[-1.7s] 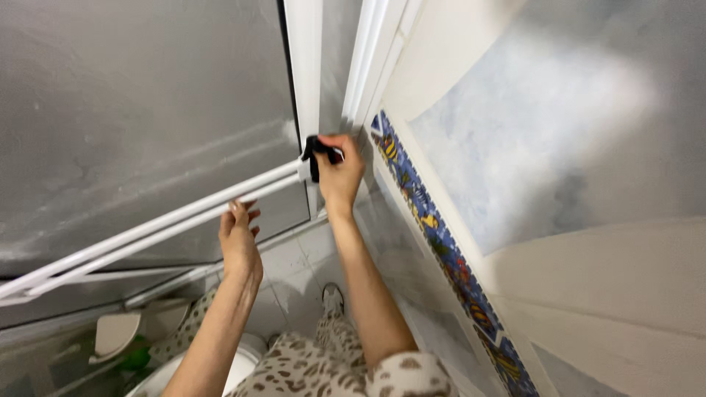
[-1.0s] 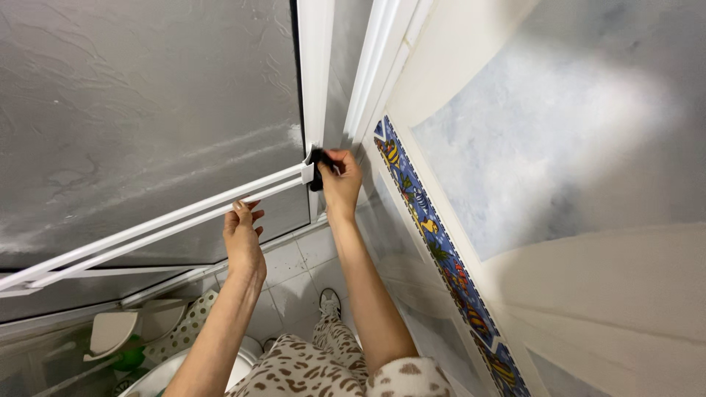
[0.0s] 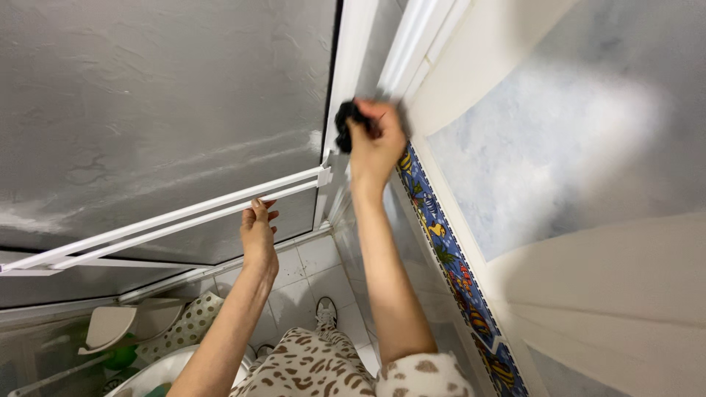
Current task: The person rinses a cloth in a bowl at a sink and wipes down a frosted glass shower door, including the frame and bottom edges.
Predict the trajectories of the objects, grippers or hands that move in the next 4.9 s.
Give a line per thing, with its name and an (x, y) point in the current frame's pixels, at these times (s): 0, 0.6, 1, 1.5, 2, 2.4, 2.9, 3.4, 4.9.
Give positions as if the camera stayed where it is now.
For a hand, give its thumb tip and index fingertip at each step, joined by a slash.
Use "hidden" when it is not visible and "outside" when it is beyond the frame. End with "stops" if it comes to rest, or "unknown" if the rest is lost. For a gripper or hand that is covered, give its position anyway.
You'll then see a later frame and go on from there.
black cloth: (349, 124) (338, 212) (306, 267) (263, 291) (248, 306) (104, 238) (134, 221) (221, 230) (97, 146)
left hand: (257, 199)/(270, 206) (259, 214)/(270, 215) (284, 267)/(279, 253) (261, 319)/(259, 306) (239, 352)/(237, 336) (188, 347)/(186, 335) (215, 288)/(220, 284) (249, 244)/(257, 242) (178, 181)/(141, 175)
right hand: (348, 122)/(358, 112) (340, 201)/(349, 197) (319, 238)/(309, 243) (281, 280)/(260, 292) (270, 286)/(265, 292) (128, 250)/(93, 261) (161, 234)/(131, 234) (240, 228)/(224, 236) (117, 151)/(94, 123)

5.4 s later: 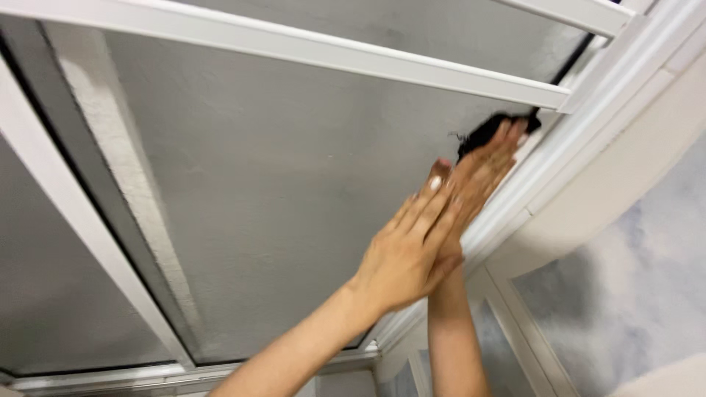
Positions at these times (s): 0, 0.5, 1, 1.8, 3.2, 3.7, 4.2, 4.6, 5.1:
black cloth: (495, 132) (292, 78) (386, 142) (158, 144) (386, 266) (244, 271) (303, 284) (275, 301) (228, 303)
left hand: (450, 254)/(447, 197) (69, 154)/(50, 116) (40, 162)/(58, 116) (43, 187)/(75, 137) (109, 260)/(105, 231) (101, 270)/(122, 241) (107, 268)/(126, 245) (102, 270)/(122, 241) (106, 274)/(127, 243)
right hand: (461, 162)/(519, 138) (198, 119)/(246, 73) (320, 174)/(358, 139) (123, 189)/(125, 148) (304, 256)/(332, 237) (226, 296)/(241, 269) (255, 298)/(289, 287) (257, 314)/(262, 291) (207, 328)/(215, 305)

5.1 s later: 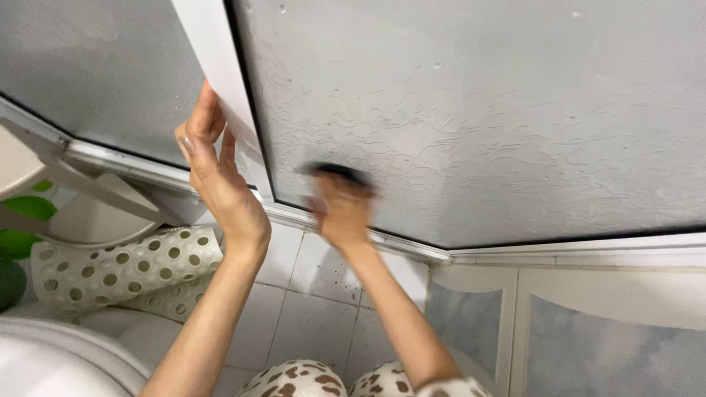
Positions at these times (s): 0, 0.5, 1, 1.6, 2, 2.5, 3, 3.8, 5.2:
black cloth: (338, 175) (525, 242) (305, 196) (317, 206) (335, 214) (347, 217) (379, 227) (424, 265) (440, 257)
left hand: (191, 141)/(213, 87) (184, 141)/(210, 91) (173, 148)/(196, 87) (179, 152)/(195, 93) (209, 175)/(209, 151) (242, 202)/(235, 182) (239, 206)/(232, 187) (244, 208)/(239, 191) (276, 250)/(261, 242)
right hand: (316, 200)/(323, 175) (450, 242)/(470, 225) (321, 221)/(299, 206) (334, 224)/(309, 213) (347, 234)/(328, 222) (356, 233)/(334, 222) (387, 244)/(364, 226) (428, 263)/(432, 263) (440, 257)/(436, 255)

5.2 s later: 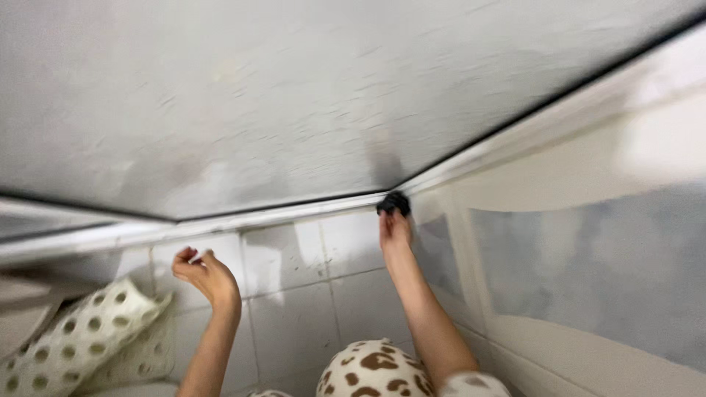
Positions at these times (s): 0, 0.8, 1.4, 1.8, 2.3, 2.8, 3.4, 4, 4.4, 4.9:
black cloth: (393, 204) (369, 205) (406, 159) hidden hidden (282, 158) (66, 157) (138, 163) (236, 274) hidden
left hand: (211, 253)/(192, 249) (291, 255)/(293, 251) (322, 254)/(327, 251) (383, 216)/(397, 222) (412, 228)/(425, 233) (220, 277)/(234, 268) (81, 271)/(74, 274) (73, 252)/(66, 253) outside/(100, 383) unknown
right hand: (393, 204)/(389, 203) (377, 196)/(376, 186) (420, 157)/(416, 154) unknown

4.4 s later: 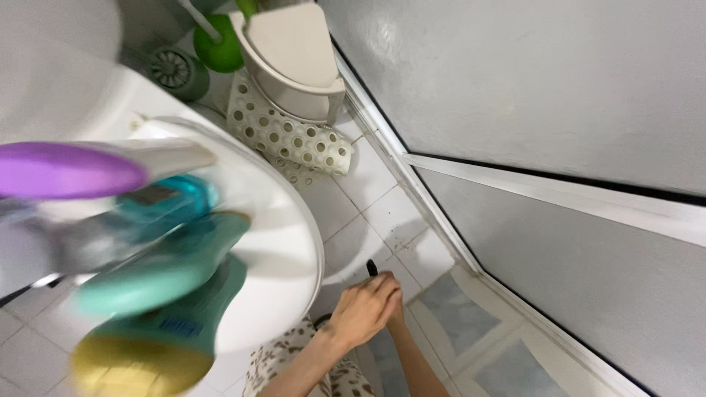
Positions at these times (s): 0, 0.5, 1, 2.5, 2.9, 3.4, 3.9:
black cloth: (372, 269) outside hidden hidden hidden hidden hidden
left hand: (393, 295)/(391, 289) outside unknown
right hand: (371, 283)/(376, 277) outside unknown

